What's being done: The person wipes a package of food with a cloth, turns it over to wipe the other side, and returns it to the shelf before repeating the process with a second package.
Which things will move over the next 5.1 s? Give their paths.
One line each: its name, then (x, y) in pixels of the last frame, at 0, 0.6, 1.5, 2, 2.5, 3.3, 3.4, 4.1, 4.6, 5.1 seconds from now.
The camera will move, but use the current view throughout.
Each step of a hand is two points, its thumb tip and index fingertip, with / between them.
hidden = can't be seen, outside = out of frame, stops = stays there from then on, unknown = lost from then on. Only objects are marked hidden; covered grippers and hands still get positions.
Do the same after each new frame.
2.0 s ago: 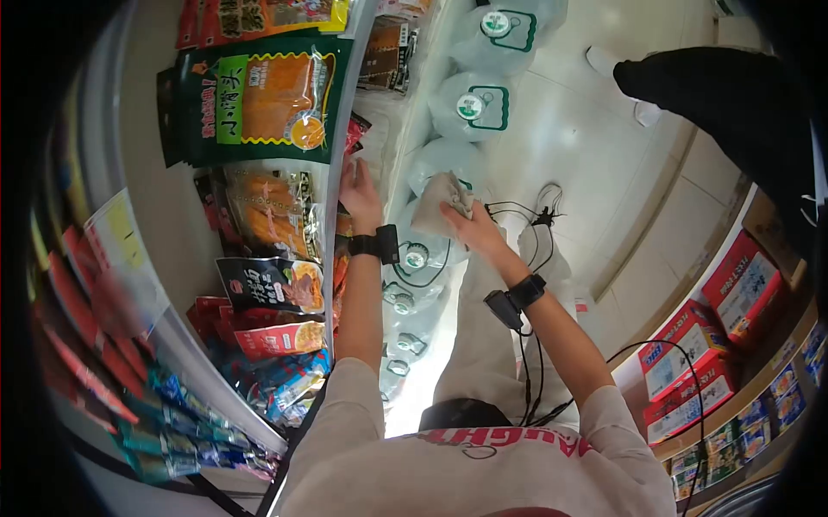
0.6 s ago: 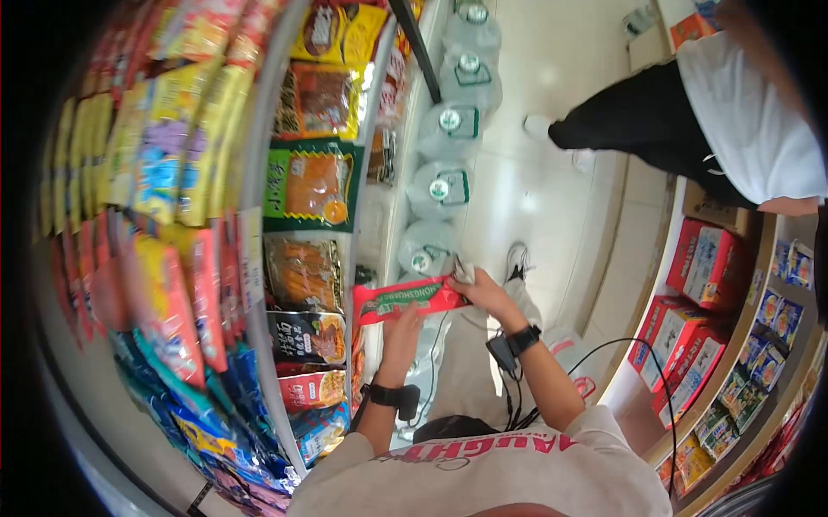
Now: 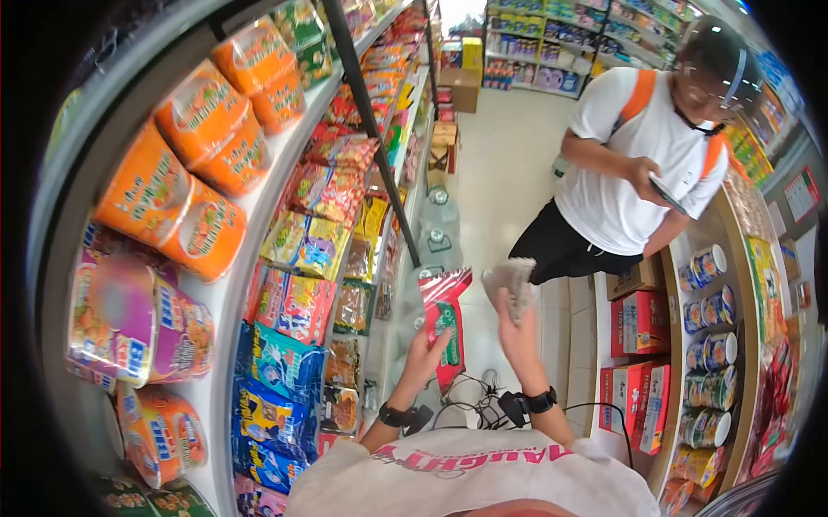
grey cloth: (510, 284) (470, 350) (501, 341) (440, 308) (481, 331) (667, 397) (670, 403) (695, 435) (706, 421) (727, 445)
red and green food package: (445, 323) (395, 313) (492, 317) (440, 327) (438, 333) (652, 372) (668, 383) (705, 406) (715, 374) (756, 403)
left hand: (448, 332)/(449, 325) (368, 278)/(395, 258) (462, 311)/(463, 262) (400, 302)/(432, 266) (417, 304)/(442, 297) (647, 360)/(649, 356) (660, 358)/(664, 355) (704, 382)/(697, 386) (702, 392)/(705, 383) (735, 421)/(749, 395)
right hand: (500, 296)/(507, 280) (464, 347)/(459, 320) (476, 356)/(482, 294) (439, 346)/(423, 302) (467, 329)/(462, 323) (639, 421)/(668, 394) (656, 423)/(668, 394) (697, 435)/(691, 426) (712, 418)/(705, 415) (730, 436)/(728, 437)

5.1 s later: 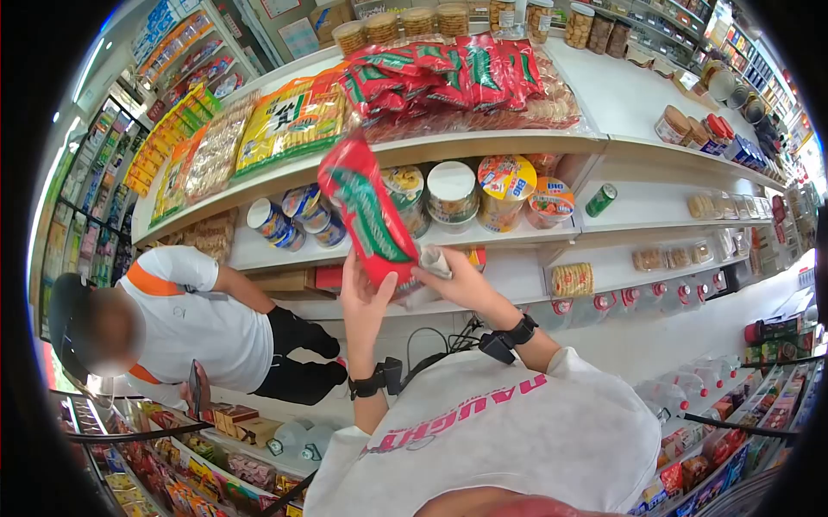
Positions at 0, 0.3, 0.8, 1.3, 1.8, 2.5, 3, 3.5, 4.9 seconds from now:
grey cloth: (433, 262) (497, 154) (533, 72) (478, 88) (336, 436) (388, 486) (408, 515) hidden (373, 484)
red and green food package: (370, 217) (451, 94) (489, 52) hidden hidden hidden hidden hidden hidden
left hand: (389, 273)/(356, 241) (443, 167)/(416, 133) (427, 175)/(425, 164) (325, 367)/(326, 353) outside/(353, 511) (420, 506)/(419, 501) (424, 516)/(421, 515) (423, 511)/(421, 515) (397, 507)/(396, 502)
right hand: (416, 272)/(421, 263) (476, 154)/(481, 149) (525, 64)/(535, 61) (489, 91)/(491, 75) (316, 435)/(321, 426) (382, 490)/(388, 486) (409, 516)/(403, 515) outside (364, 483)/(368, 479)

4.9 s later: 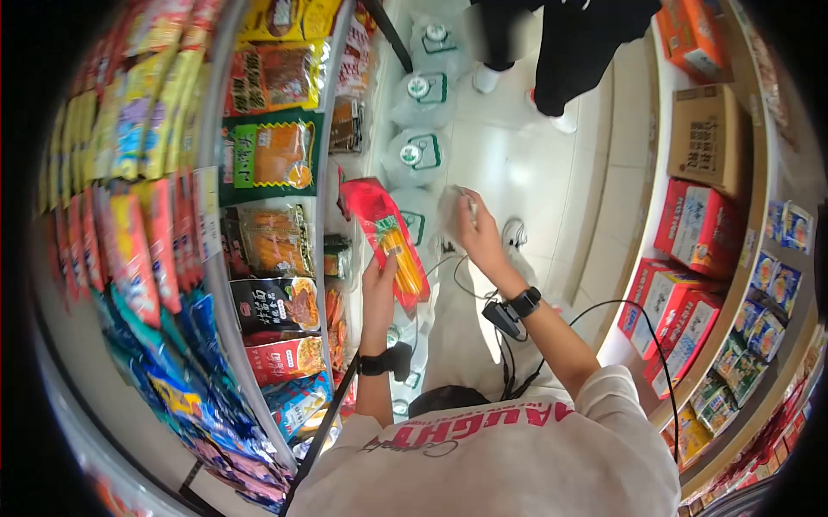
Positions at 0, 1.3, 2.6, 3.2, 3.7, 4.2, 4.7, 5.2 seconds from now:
grey cloth: (453, 213) hidden (686, 480) (710, 468) (740, 436) hidden hidden (782, 427)
red and green food package: (387, 242) (556, 498) (651, 461) (738, 453) (766, 430) hidden (766, 410) (795, 365)
left hand: (391, 256)/(397, 245) outside outside/(709, 502) (725, 502)/(736, 486) (742, 482)/(762, 456) (759, 474)/(783, 412) (740, 460)/(757, 426) (768, 428)/(775, 408)

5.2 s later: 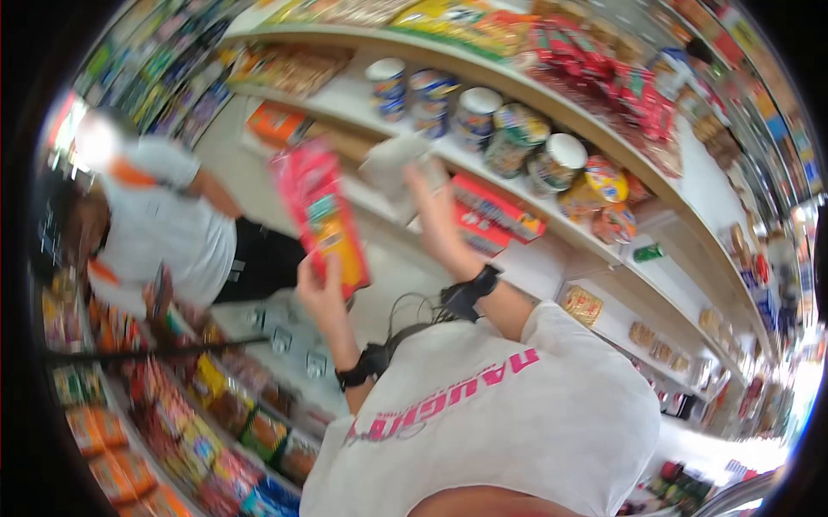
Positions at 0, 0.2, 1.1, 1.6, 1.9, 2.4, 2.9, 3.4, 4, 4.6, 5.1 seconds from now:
grey cloth: (400, 171) (428, 169) (660, 150) (667, 111) (630, 97) (381, 216) (328, 307) (332, 367) (318, 379) (231, 394) (255, 341)
red and green food package: (321, 217) (403, 154) (660, 101) (639, 79) hidden hidden hidden hidden hidden hidden hidden
red and green food package: (313, 419) (313, 419) (313, 419) (313, 419) (313, 419) (313, 419) (313, 419) (313, 419) (289, 411) (232, 416) (202, 371)
left hand: (331, 256)/(326, 248) (393, 191)/(398, 170) (620, 133)/(626, 114) (476, 139)/(478, 133) (370, 223)/(368, 220) (287, 357)/(289, 349) (301, 416)/(303, 406) (310, 400)/(307, 400) (301, 410)/(296, 410) (227, 413)/(223, 403) (200, 384)/(183, 397)
right hand: (412, 168)/(415, 153) (422, 180)/(412, 162) (641, 135)/(646, 125) (661, 100)/(679, 110) (622, 107)/(642, 100) (375, 209)/(373, 198) (318, 304)/(322, 299) (324, 364)/(328, 357) (310, 377)/(316, 373) (233, 405)/(230, 398) (267, 354)/(253, 343)

